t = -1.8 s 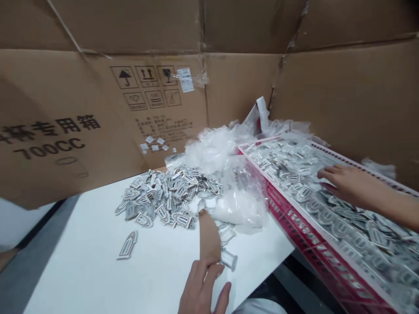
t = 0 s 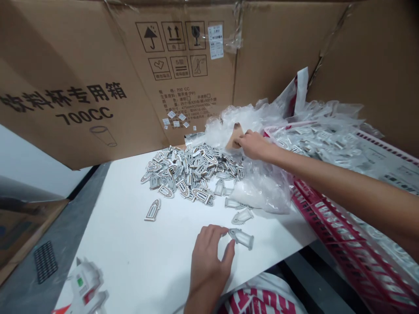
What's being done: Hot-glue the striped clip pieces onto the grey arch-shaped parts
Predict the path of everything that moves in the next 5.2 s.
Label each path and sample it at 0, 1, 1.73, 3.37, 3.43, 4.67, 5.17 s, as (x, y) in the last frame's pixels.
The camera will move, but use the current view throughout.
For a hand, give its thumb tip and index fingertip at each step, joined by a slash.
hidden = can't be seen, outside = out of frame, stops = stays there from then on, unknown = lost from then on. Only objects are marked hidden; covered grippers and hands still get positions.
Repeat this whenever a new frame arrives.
grey arch piece: (242, 237) (178, 252) (175, 270) (170, 264) (170, 265) stops
grey arch piece: (242, 216) (239, 223) (186, 249) stops
grey arch piece: hidden hidden hidden (200, 261) (203, 265) (192, 250) (199, 268)
left hand: (228, 241)/(230, 235) (171, 272)/(179, 244) (175, 281)/(170, 260) (173, 290)/(165, 265) (172, 290)/(165, 266) (168, 279)/(165, 270) (172, 276)/(170, 262)
right hand: (244, 146)/(238, 147) (248, 231)/(240, 228) (199, 271)/(182, 270) (215, 255)/(207, 240) (215, 254)/(208, 240) (214, 247)/(203, 233) (209, 253)/(200, 238)

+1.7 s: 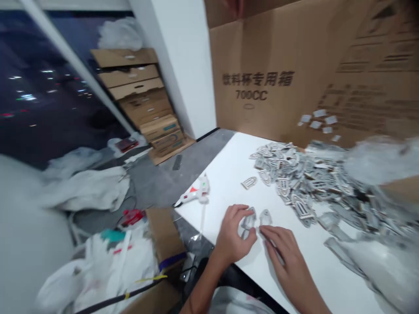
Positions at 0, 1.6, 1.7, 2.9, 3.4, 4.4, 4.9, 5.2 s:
grey arch piece: (247, 223) (246, 215) (247, 215) (245, 209) (248, 216) (250, 194) (253, 191) (253, 191)
grey arch piece: (265, 221) (263, 218) (263, 218) (263, 218) (263, 218) (263, 203) (269, 192) (269, 192)
grey arch piece: hidden (282, 241) (284, 246) (280, 227) (285, 244) (285, 221) (281, 207) (281, 207)
grey arch piece: (329, 222) (329, 222) (329, 222) (329, 222) (329, 222) (329, 222) (315, 220) (287, 228)
left hand: (251, 230)/(256, 215) (244, 232)/(249, 214) (244, 231)/(250, 215) (242, 223)/(244, 216) (248, 225)/(252, 216) (249, 214)/(254, 215) (250, 224)/(263, 222) (257, 225)/(267, 226)
right hand: (270, 245)/(259, 229) (281, 251)/(281, 234) (282, 251)/(282, 235) (281, 245)/(284, 226) (280, 244)/(280, 227) (273, 242)/(266, 239) (309, 235)/(306, 222) (292, 248)/(285, 234)

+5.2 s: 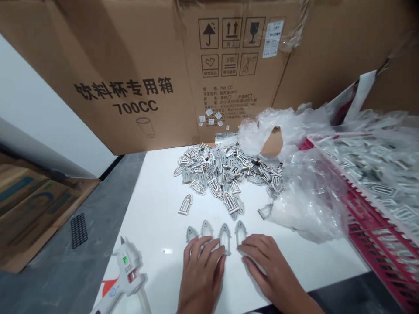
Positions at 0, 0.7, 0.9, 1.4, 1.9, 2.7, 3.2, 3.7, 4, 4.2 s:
grey arch piece: (240, 234) (225, 241) stops
grey arch piece: (265, 212) (250, 239) (239, 242) stops
grey arch piece with striped face: (185, 204) (185, 204) (185, 204) (185, 204) (185, 204) (185, 204) (187, 206) (208, 239) (217, 265) (226, 291)
clear plastic bag of white film pieces: (309, 202) (309, 202) (309, 202) (333, 200) (327, 212) (327, 212) (316, 211) (321, 209) (320, 214) (320, 214)
left hand: (218, 258)/(226, 251) (221, 252)/(225, 243) (228, 256)/(234, 240) (239, 262)/(248, 243) (225, 252)/(228, 235) (210, 272)/(214, 257) (196, 215)/(193, 210) (207, 247)/(207, 240) unknown
right hand: (253, 252)/(242, 245) (265, 252)/(256, 253) (260, 205)/(252, 201) (290, 207)/(284, 204) (251, 213)/(246, 209) (246, 242)/(238, 229) (320, 216)/(315, 213) (321, 209)/(320, 208) unknown

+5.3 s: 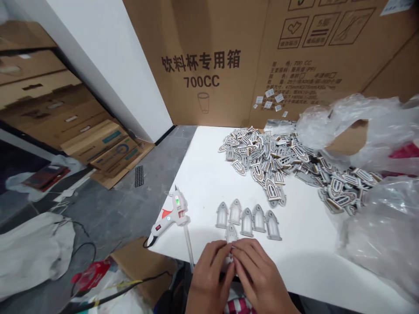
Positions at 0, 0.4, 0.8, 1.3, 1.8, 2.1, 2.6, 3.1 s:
grey arch piece: (222, 215) (222, 215) (222, 215) (222, 215) (215, 204) (205, 191) (202, 180) (202, 180)
grey arch piece: (235, 211) (235, 211) (235, 211) (235, 211) (234, 195) (223, 180) (220, 170) (220, 170)
grey arch piece: (247, 222) (247, 222) (247, 222) (247, 222) (239, 204) (235, 195) (228, 181) (228, 179)
grey arch piece: (272, 225) (272, 225) (272, 225) (272, 225) (272, 225) (272, 225) (272, 225) (248, 192)
grey arch piece with striped face: (231, 237) (233, 239) (232, 229) (231, 225) (225, 213) (215, 195) (210, 184) (212, 184)
grey arch piece with striped face: hidden hidden hidden (272, 190) (272, 190) (272, 190) (273, 190) (266, 200)
left hand: (228, 260)/(233, 247) (230, 260)/(235, 244) (232, 245)/(237, 235) (231, 245)/(238, 237) (221, 230)/(231, 221) (216, 207)/(221, 202) (231, 198)/(234, 190) (252, 213)/(257, 204)
right hand: (241, 262)/(228, 254) (252, 265)/(239, 249) (405, 218)/outside (252, 238)/(243, 236) (246, 222)/(230, 203) (235, 200)/(221, 189) (268, 189)/(267, 182) (276, 212)/(267, 205)

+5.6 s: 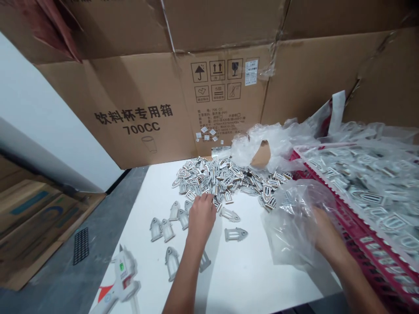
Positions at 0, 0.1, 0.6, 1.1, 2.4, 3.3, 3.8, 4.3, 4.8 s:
grey arch piece with striped face: hidden (215, 202) (213, 204) (237, 272) (237, 283) (226, 267) (221, 261) stops
small bunch of translucent film pieces: hidden hidden hidden hidden hidden (241, 267) (237, 263) (238, 264) (245, 254)
left hand: (210, 204)/(215, 200) (211, 204)/(215, 199) (213, 204)/(215, 201) (231, 255)/(235, 261) (240, 297)/(242, 277) (234, 283)/(231, 259) (234, 272)/(233, 274) (233, 271)/(233, 277) (226, 272)/(226, 289)
right hand: (293, 214)/(295, 216) (293, 214)/(295, 216) (319, 225)/(317, 220) (290, 224)/(295, 228) unknown

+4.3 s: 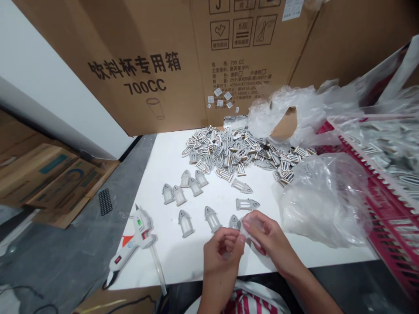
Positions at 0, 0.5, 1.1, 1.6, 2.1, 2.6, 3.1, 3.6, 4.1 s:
small bunch of translucent film pieces: (249, 229) (256, 222) (254, 230) (254, 231) (254, 232) stops
left hand: (244, 235)/(242, 239) (235, 235)/(235, 248) (235, 250)/(243, 241) (235, 252)/(243, 242) (236, 249)/(243, 239) (238, 251)/(244, 238) (238, 248)/(246, 237) (240, 244)/(247, 232) (242, 236)/(245, 231)
right hand: (244, 220)/(245, 227) (253, 212)/(252, 221) (244, 225)/(241, 226) (244, 226)/(240, 226) (243, 226)/(240, 226) (243, 226)/(240, 227) (244, 227)/(240, 226) (244, 225)/(240, 226) (249, 225)/(244, 227)

